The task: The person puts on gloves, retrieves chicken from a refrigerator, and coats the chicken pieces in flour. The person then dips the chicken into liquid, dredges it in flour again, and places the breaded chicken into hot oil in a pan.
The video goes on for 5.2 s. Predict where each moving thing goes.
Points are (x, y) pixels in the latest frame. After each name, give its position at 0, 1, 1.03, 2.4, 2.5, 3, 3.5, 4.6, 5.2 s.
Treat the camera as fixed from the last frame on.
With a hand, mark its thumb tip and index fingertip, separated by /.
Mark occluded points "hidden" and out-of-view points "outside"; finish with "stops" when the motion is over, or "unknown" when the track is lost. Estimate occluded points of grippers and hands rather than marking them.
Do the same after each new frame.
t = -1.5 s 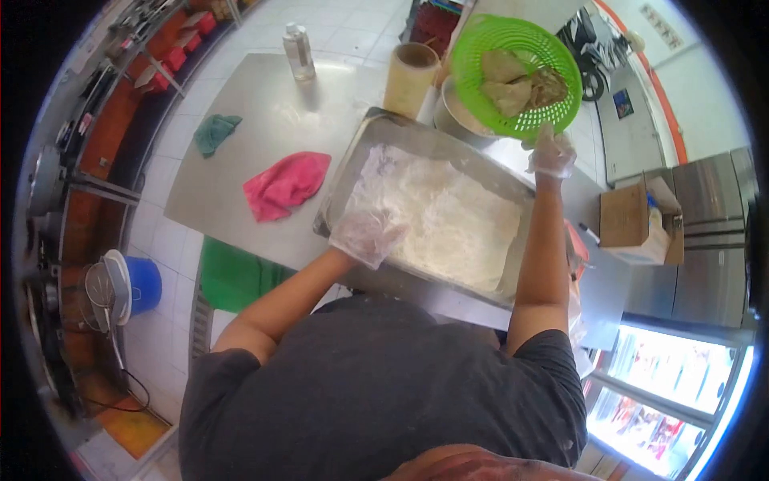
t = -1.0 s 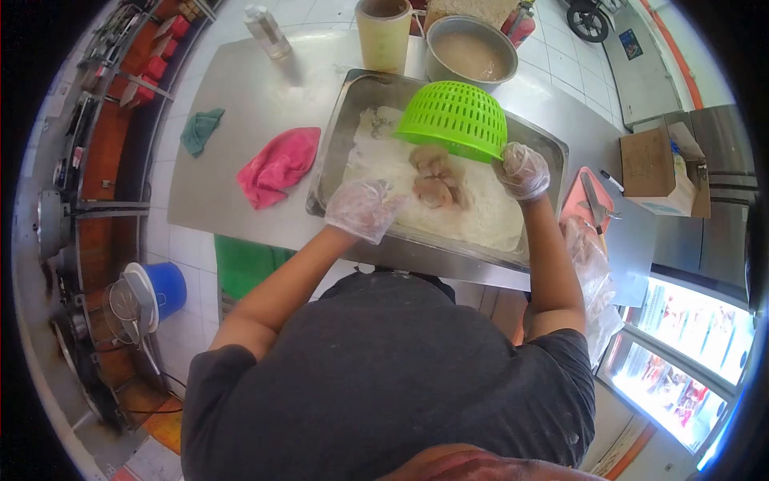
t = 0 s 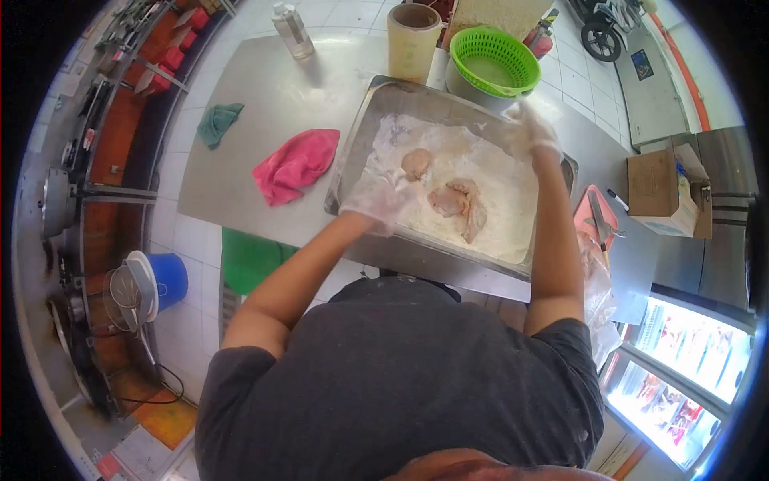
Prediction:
irregular chicken piece: (459, 204) (459, 204) (459, 204) (459, 204) (459, 204) (460, 199) (501, 199) stops
left hand: (408, 190)/(393, 179) (430, 164)/(429, 154) (432, 165)/(431, 158) (451, 141)/(441, 134) (457, 142)/(451, 136) (446, 169)/(434, 161) (423, 172)/(410, 174) (439, 151)/(431, 144) (452, 191)/(434, 192)
right hand: (526, 102)/(514, 110) (493, 163)/(482, 169) (486, 162)/(475, 168) (479, 154)/(470, 150) (467, 151)/(459, 145) (469, 180)/(461, 185) (505, 194)/(505, 189) (491, 176)/(479, 179) (476, 202)/(471, 210)

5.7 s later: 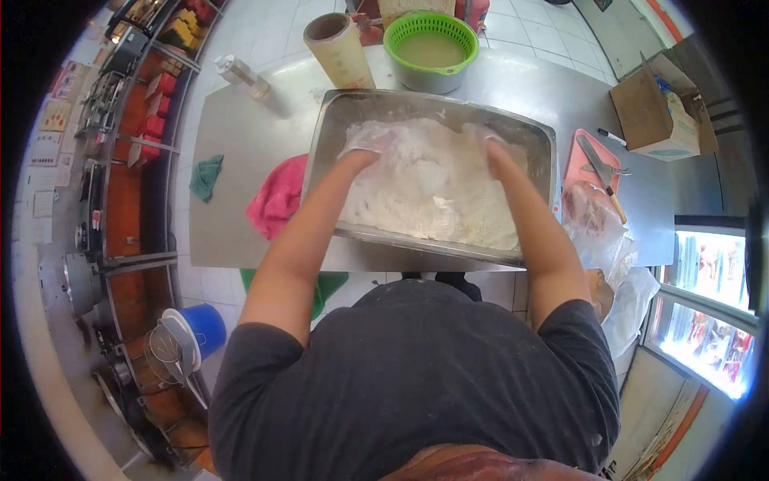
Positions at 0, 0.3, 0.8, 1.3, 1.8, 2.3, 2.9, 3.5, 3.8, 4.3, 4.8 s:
rounded chicken piece: hidden hidden hidden hidden hidden hidden (400, 203) (398, 174) (395, 168) (393, 175) (395, 181)
irregular chicken piece: (440, 174) (440, 174) (440, 174) (440, 174) (440, 174) (440, 174) (440, 174) (458, 160) (461, 150) (465, 162) (468, 166)
left hand: (393, 145)/(395, 131) (411, 141)/(411, 136) (425, 152)/(419, 158) (425, 174)/(422, 182) (429, 206)/(429, 205) (404, 143)/(395, 140) (407, 160)/(395, 161) (395, 173)/(394, 164) (398, 163)/(387, 142) (391, 185)/(383, 170) (400, 174)/(400, 170)
right hand: (473, 125)/(463, 131) (436, 135)/(426, 141) (455, 154)/(455, 158) (440, 171)/(439, 179) (438, 202)/(437, 207) (489, 153)/(486, 156) (474, 150)/(474, 152) (459, 164)/(460, 156) (460, 158)/(463, 154) (454, 167)/(455, 164) (453, 167)/(457, 168)

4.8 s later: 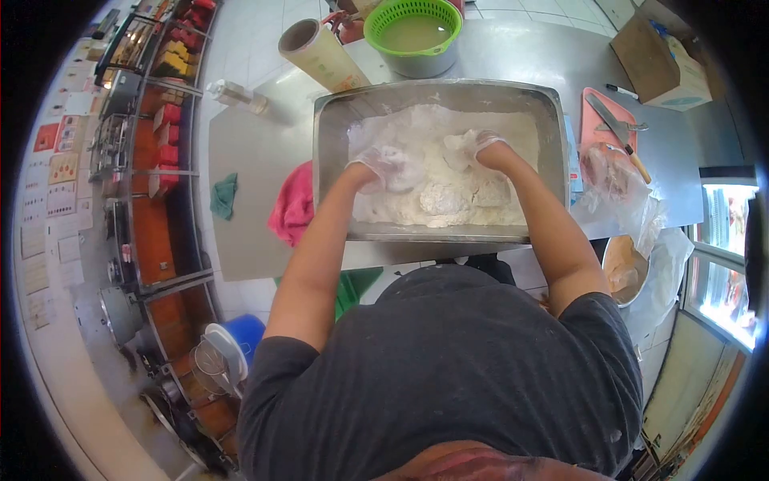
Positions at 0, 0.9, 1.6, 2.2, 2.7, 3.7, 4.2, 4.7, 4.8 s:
rounded chicken piece: (401, 172) (398, 175) (397, 180) (399, 173) (407, 145) (381, 145) (417, 159) (404, 177) (380, 225)
irregular chicken piece: (459, 148) (469, 153) (441, 147) (435, 200) (469, 149) (472, 147) (465, 149) (466, 152) (463, 143)
left hand: (405, 164)/(406, 159) (398, 161)/(394, 147) (395, 179)/(388, 170) (401, 179)/(396, 168) (415, 153)/(420, 143) (400, 165)/(395, 156) (437, 166)/(430, 157) (428, 187)/(416, 171) (389, 225)/(369, 202)
right hand: (456, 148)/(463, 148) (481, 149)/(494, 148) (435, 159)/(444, 152) (438, 207)/(448, 197) (485, 159)/(487, 156) (482, 153)/(485, 145) (463, 142)/(460, 133) (471, 149)/(466, 142) (477, 141)/(471, 134)

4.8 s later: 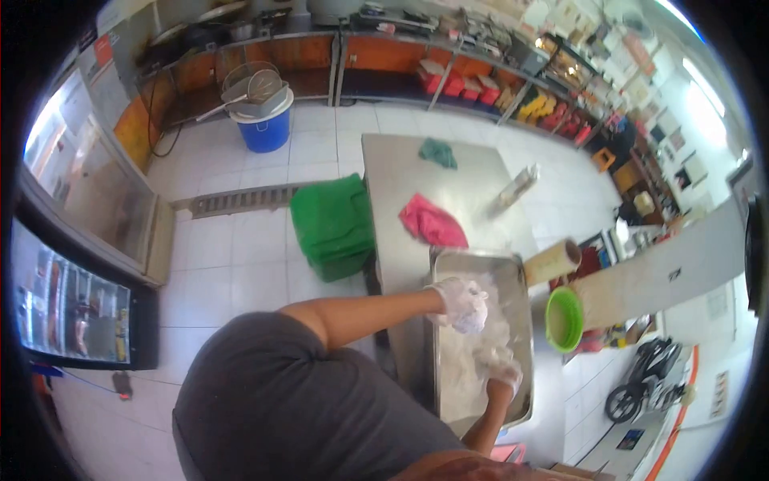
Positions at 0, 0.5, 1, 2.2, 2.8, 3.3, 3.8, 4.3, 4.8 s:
rounded chicken piece: (471, 310) (226, 196) (232, 139) (160, 82) (153, 68) (164, 44) (174, 36) (182, 16) (205, 13)
irregular chicken piece: (494, 360) (464, 281) (299, 127) (173, 87) (182, 46) (214, 14) (234, 18) stops
left hand: (469, 316)/(479, 301) (229, 207)/(235, 192) (234, 147)/(238, 132) (161, 87)/(161, 85) (149, 69)/(151, 70) (162, 46)/(165, 46) (170, 38)/(173, 39) (181, 18)/(183, 18) (204, 16)/(208, 14)
right hand: (498, 369)/(501, 365) (494, 286)/(491, 283) (303, 122)/(299, 112) (166, 74)/(165, 77) (178, 35)/(177, 37) (210, 7)/(210, 9) (231, 12)/(231, 13) (224, 6)/(232, 5) (222, 9)/(228, 8)

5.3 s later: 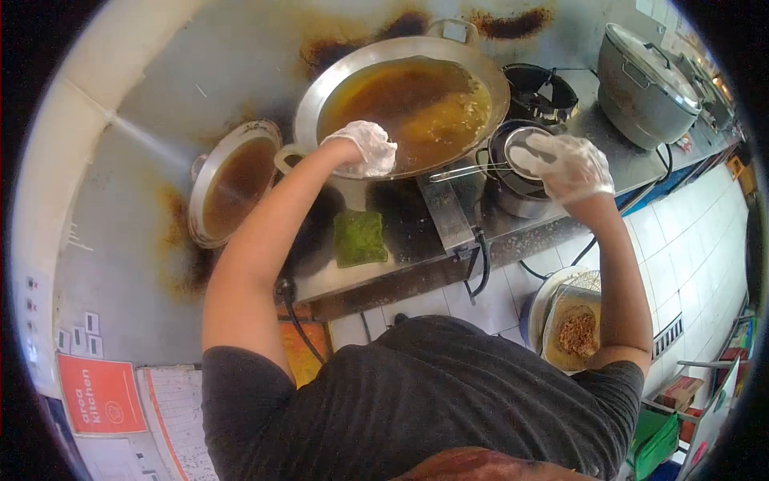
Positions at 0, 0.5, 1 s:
left hand: (386, 155)/(382, 149) (347, 127)/(346, 126) (269, 186)/(295, 163)
right hand: (538, 162)/(532, 153) (496, 248)/(499, 248) (467, 262)/(466, 263)

